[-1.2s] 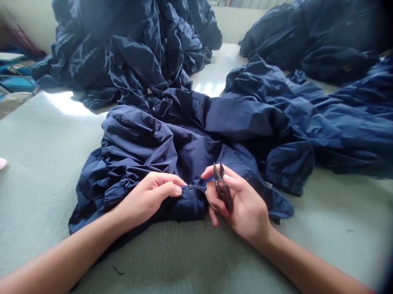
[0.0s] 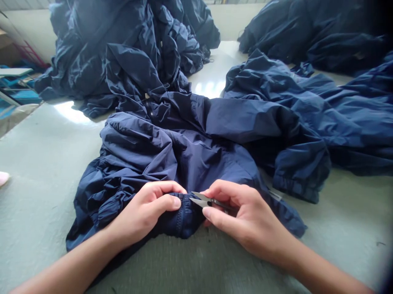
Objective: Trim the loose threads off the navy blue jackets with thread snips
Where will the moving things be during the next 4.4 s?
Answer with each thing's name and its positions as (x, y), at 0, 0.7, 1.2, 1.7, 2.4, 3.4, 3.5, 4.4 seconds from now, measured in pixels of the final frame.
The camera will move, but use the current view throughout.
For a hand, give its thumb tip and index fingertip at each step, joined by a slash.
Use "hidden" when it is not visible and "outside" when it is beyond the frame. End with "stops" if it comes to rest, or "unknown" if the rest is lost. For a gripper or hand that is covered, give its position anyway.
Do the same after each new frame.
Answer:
metal thread snips with black handle: (212, 203) (212, 202) (211, 203) (210, 211) (210, 211) (212, 211) (212, 212) (216, 211)
left hand: (184, 202)/(186, 205) (188, 200)/(189, 201) (187, 198)/(188, 200) (189, 204)/(185, 205) (196, 217)/(189, 207) (198, 209)/(190, 209) (197, 209)/(190, 208) (198, 213)/(194, 202)
right hand: (204, 210)/(200, 210) (203, 208)/(200, 209) (203, 209)/(201, 210) (203, 212)/(204, 219) (203, 212)/(208, 224) (204, 212)/(203, 220) (205, 210)/(204, 219) (194, 215)/(197, 212)

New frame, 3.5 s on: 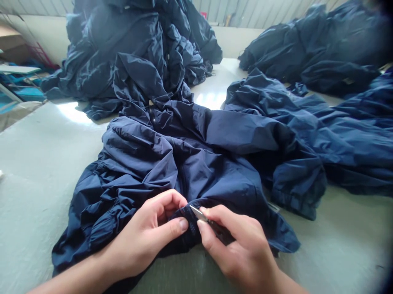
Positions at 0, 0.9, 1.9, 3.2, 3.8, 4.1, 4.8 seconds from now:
metal thread snips with black handle: (210, 223) (214, 222) (215, 219) (203, 225) (206, 225) (206, 225) (219, 216)
left hand: (195, 220)/(187, 218) (196, 223)/(192, 212) (190, 218)/(193, 220) (189, 217)/(184, 222) (189, 216)/(185, 221) (188, 218)/(185, 222) (196, 229)/(202, 223)
right hand: (202, 221)/(201, 231) (192, 226)/(194, 223) (202, 221)/(199, 230) (196, 226)/(197, 240) (198, 226)/(200, 243) (198, 228)/(205, 246) (210, 217)/(208, 225)

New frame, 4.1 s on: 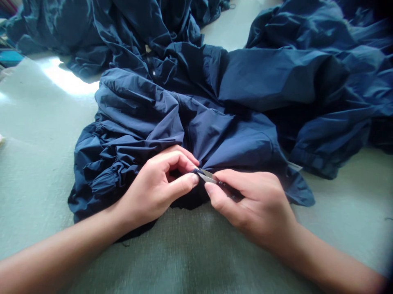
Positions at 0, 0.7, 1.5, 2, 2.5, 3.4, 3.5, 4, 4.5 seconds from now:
metal thread snips with black handle: (217, 182) (235, 171) (223, 183) (223, 179) (222, 182) stops
left hand: (198, 175)/(195, 179) (208, 184)/(214, 179) (206, 184)/(211, 181) (202, 181)/(200, 156) (203, 184)/(174, 174) (202, 184)/(176, 174) stops
right hand: (209, 184)/(216, 200) (225, 172)/(221, 180) (216, 189)/(232, 204) (215, 184)/(224, 197) (214, 189)/(216, 196) (213, 191)/(219, 199) (214, 189)/(217, 196) (213, 190)/(220, 200) (212, 188)/(217, 196)

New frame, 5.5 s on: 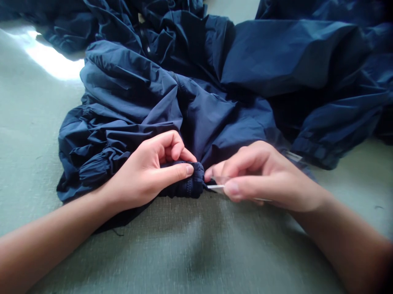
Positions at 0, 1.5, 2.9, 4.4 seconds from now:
metal thread snips with black handle: (227, 185) (217, 170) stops
right hand: (214, 185)/(235, 202) (209, 171)/(212, 184) (210, 176)/(213, 186) (210, 172)/(215, 184)

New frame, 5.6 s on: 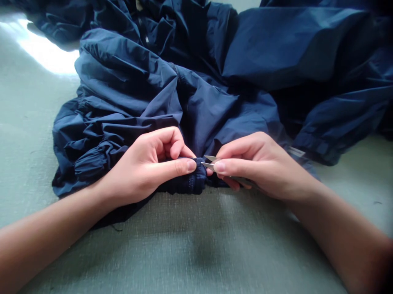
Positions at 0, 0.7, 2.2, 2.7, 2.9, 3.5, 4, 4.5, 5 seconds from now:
metal thread snips with black handle: (219, 165) (219, 164) (225, 154) (238, 168) (218, 170) (215, 173) (215, 174) (214, 173) (219, 172)
left hand: (204, 169)/(173, 159) (204, 170)/(173, 160) (200, 157)/(179, 151) (197, 154)/(174, 147) (199, 157)/(177, 156) (198, 161)/(182, 160) (198, 168)/(182, 164) (199, 169)/(183, 165) (198, 158)/(178, 161)
right hand: (208, 166)/(216, 180) (208, 166)/(215, 179) (210, 164)/(213, 169) (215, 172)/(219, 185) (208, 174)/(212, 188) (204, 176)/(205, 184) (203, 176)/(204, 183) (205, 176)/(209, 191) (208, 173)/(212, 187)

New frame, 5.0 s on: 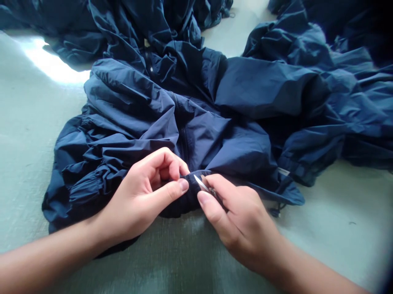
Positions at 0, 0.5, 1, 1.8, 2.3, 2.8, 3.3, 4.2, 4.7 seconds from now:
metal thread snips with black handle: (211, 192) (206, 193) (206, 193) (208, 193) (208, 187) (225, 190) (213, 173) (206, 184) (210, 182)
navy blue jacket: (190, 127) (193, 124) (192, 128) (192, 126) (192, 126) (183, 128) (179, 130) (187, 123) (189, 125)
left hand: (192, 179)/(174, 181) (193, 177)/(173, 180) (193, 178)/(175, 181) (193, 179)/(175, 182) (194, 180)/(176, 180) (183, 179)/(177, 166) (181, 179)/(174, 167) (180, 174)/(173, 164) (179, 177)/(184, 166)
right hand: (200, 192)/(204, 206) (197, 195)/(198, 207) (196, 195)/(200, 209) (198, 195)/(204, 210) (200, 193)/(206, 209) (216, 170)/(202, 182) (207, 161)/(196, 167) (193, 193)/(203, 189) (196, 193)/(207, 187)

